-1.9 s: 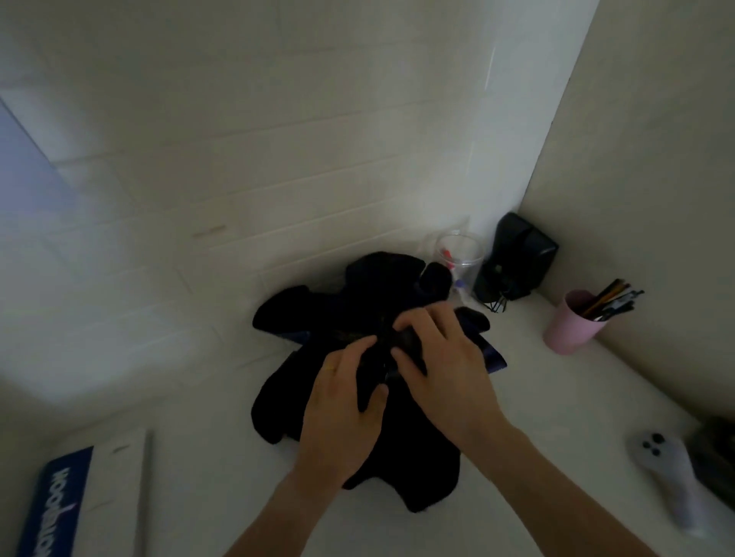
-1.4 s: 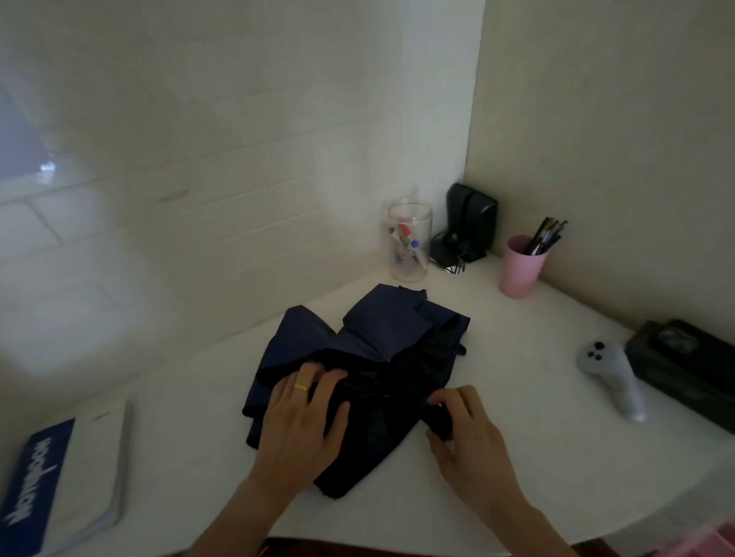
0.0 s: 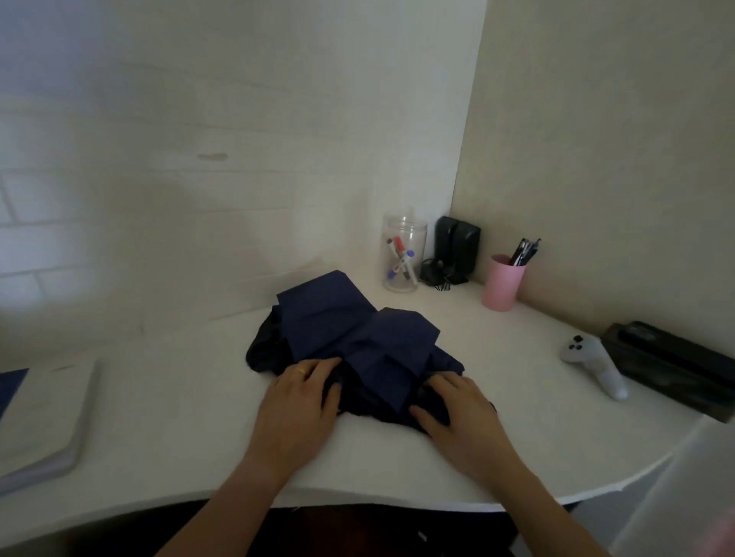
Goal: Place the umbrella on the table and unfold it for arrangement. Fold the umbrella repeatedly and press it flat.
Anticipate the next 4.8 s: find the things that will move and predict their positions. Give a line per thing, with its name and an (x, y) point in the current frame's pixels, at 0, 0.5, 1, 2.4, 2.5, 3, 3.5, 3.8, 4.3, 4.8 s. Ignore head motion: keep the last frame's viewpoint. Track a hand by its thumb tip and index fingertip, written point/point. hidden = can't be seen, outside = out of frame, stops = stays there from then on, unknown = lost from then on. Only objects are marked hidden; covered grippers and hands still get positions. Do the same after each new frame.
navy folding umbrella: (354, 347) (352, 355) (381, 354) (297, 168) (293, 217) (305, 364) (306, 388) (302, 384) (300, 384) (300, 341)
left hand: (335, 383)/(335, 362) (427, 365)/(404, 327) (389, 321)/(410, 326) (217, 243)/(200, 219) (214, 288)/(201, 263) (211, 387)/(209, 362) (225, 439)/(196, 433) (272, 477)/(252, 466) (306, 510)/(292, 444) (303, 433)/(302, 378)
right hand: (414, 408)/(422, 397) (460, 369)/(450, 344) (469, 370)/(485, 352) (370, 305)/(347, 317) (354, 337)/(333, 353) (367, 471)/(340, 504) (373, 503)/(376, 495) (358, 444)/(360, 429) (369, 450)/(359, 437) (357, 415)/(346, 404)

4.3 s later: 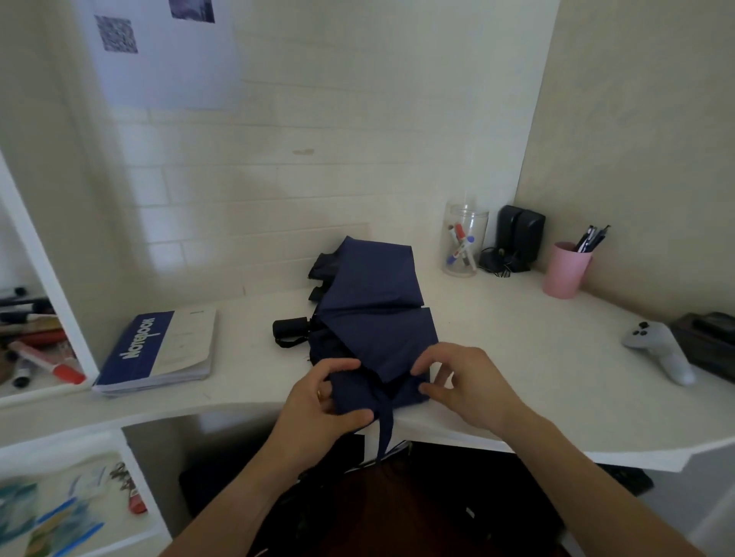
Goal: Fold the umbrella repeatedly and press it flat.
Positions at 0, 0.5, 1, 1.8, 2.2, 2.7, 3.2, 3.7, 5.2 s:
navy folding umbrella: (370, 327) (370, 299) (371, 331) (369, 332) (369, 336) (371, 336) (365, 338) (367, 337) (366, 330)
left hand: (372, 418)/(363, 371) (369, 372)/(369, 330) (351, 402)/(352, 388) (371, 343)/(354, 353) (355, 370)/(352, 367) (346, 367)/(348, 372) (348, 404)/(330, 399) (373, 384)/(379, 356) (365, 403)/(361, 344)
right hand: (423, 389)/(415, 376) (414, 364)/(405, 355) (435, 408)/(426, 408) (413, 352)/(406, 345) (421, 352)/(432, 331) (428, 368)/(430, 362) (402, 357)/(386, 340) (391, 394)/(381, 356) (399, 326)/(401, 315)

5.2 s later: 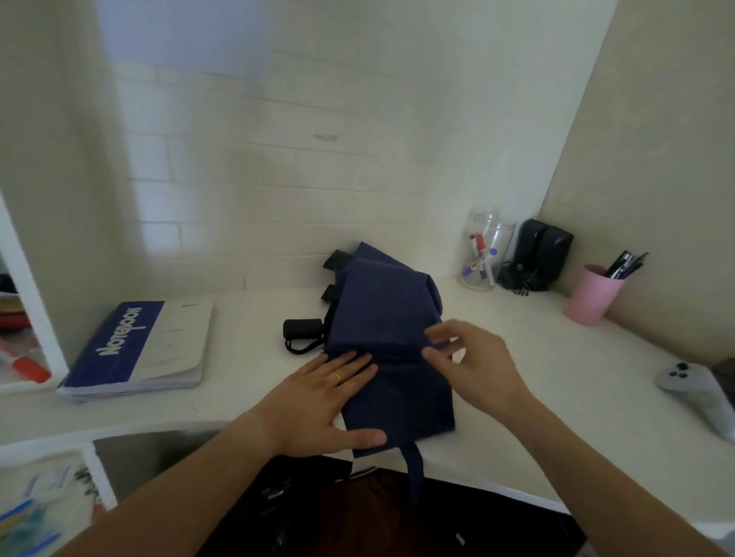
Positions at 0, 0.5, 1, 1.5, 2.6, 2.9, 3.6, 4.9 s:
navy folding umbrella: (387, 348) (394, 349) (402, 355) (395, 354) (396, 354) (395, 356) (395, 352) (400, 338)
left hand: (381, 435)/(378, 361) (366, 282)/(345, 277) (389, 341)/(390, 358) (368, 375)/(377, 388) (353, 373)/(367, 379) (367, 381)/(362, 410) (365, 398)/(334, 417) (379, 431)/(396, 387)
right hand: (426, 346)/(426, 333) (429, 302)/(436, 300) (459, 335)/(445, 350) (449, 365)/(444, 362) (456, 384)/(449, 382) (451, 391)/(457, 381) (403, 423)/(386, 378) (421, 428)/(404, 379)

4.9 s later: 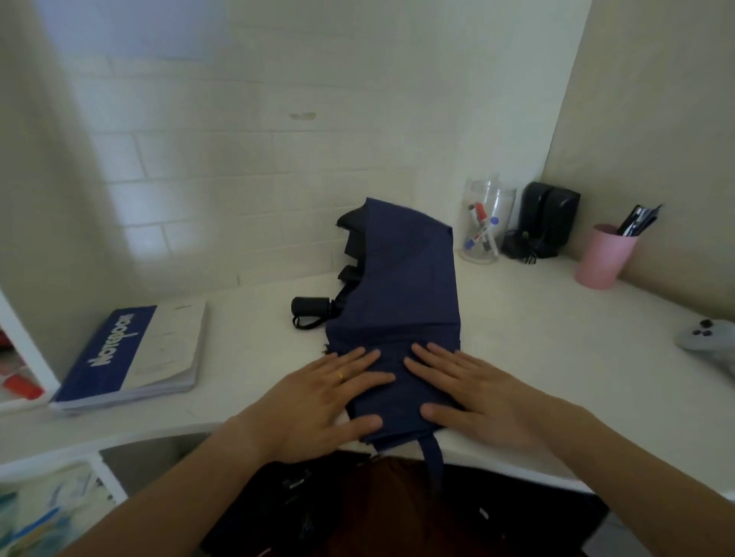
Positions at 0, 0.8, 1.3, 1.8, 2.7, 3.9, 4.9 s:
navy folding umbrella: (396, 322) (388, 336) (394, 340) (395, 342) stops
left hand: (380, 420)/(396, 373) (373, 423)/(379, 383) (369, 373)/(338, 333) (368, 370)/(338, 347) (372, 419)/(361, 372) (386, 423)/(385, 359) (390, 425)/(404, 372)
right hand: (425, 413)/(405, 363) (448, 355)/(452, 342) (480, 385)/(457, 381) (455, 354)/(464, 335) (464, 405)/(453, 379) (440, 397)/(417, 348) (438, 405)/(412, 385)

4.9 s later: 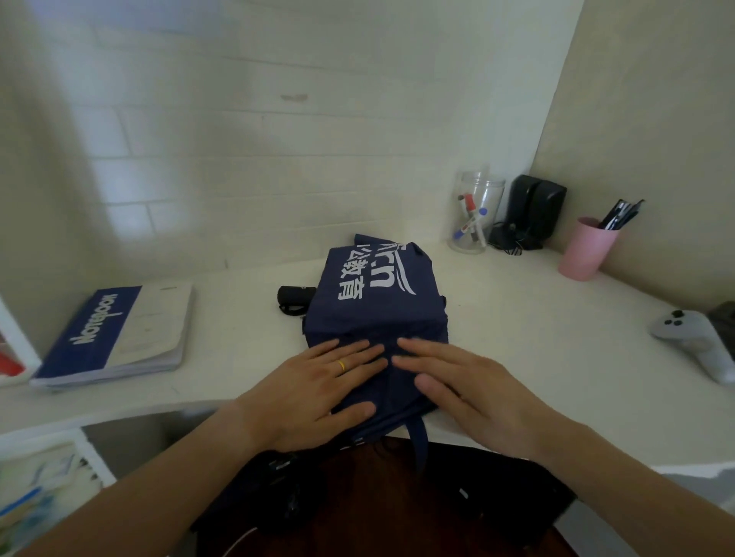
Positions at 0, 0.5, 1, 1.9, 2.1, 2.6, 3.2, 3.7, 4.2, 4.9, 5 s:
left hand: (375, 405)/(390, 355) (371, 405)/(390, 356) (368, 406)/(386, 361) (398, 365)/(411, 336) (389, 388)/(399, 344) (391, 388)/(399, 341) (379, 405)/(388, 357) (380, 402)/(393, 353) (373, 403)/(386, 359) (380, 413)/(374, 384) (369, 376)/(352, 394)
right hand: (422, 385)/(397, 367) (400, 249)/(410, 236) (437, 343)/(423, 328) (423, 367)/(415, 361) (437, 364)/(438, 336) (447, 383)/(450, 376) (426, 393)/(406, 356) (402, 249)/(408, 248) (446, 382)/(429, 308) (460, 395)/(437, 386) (460, 395)/(435, 385)

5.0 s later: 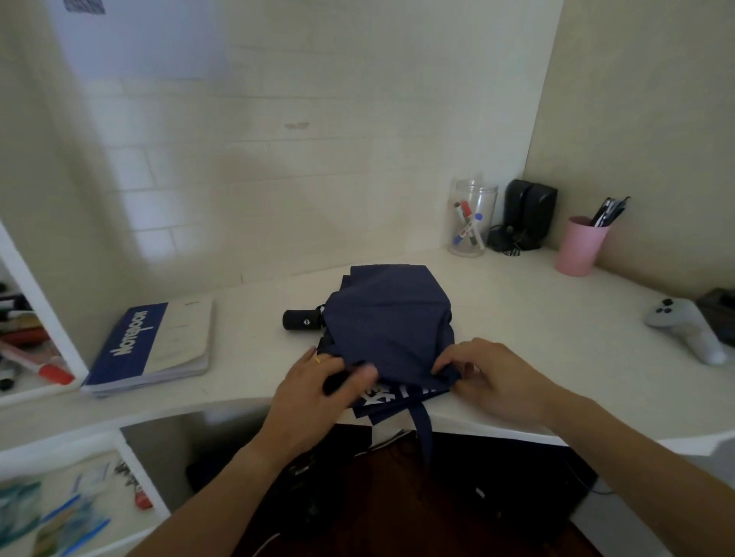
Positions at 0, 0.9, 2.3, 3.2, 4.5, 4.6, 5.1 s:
navy folding umbrella: (386, 336) (387, 339) (386, 341) (388, 322) (393, 340) stops
left hand: (374, 368)/(361, 388) (369, 381)/(360, 354) (388, 397)/(389, 343) (384, 386)/(386, 333) (370, 405)/(357, 359) (370, 404)/(357, 359) (384, 386)/(392, 338)
right hand: (459, 384)/(436, 377) (448, 342)/(455, 337) (406, 388)/(392, 337) (430, 279)/(419, 249) (449, 376)/(445, 353) (427, 345)/(412, 312) (405, 382)/(389, 343)

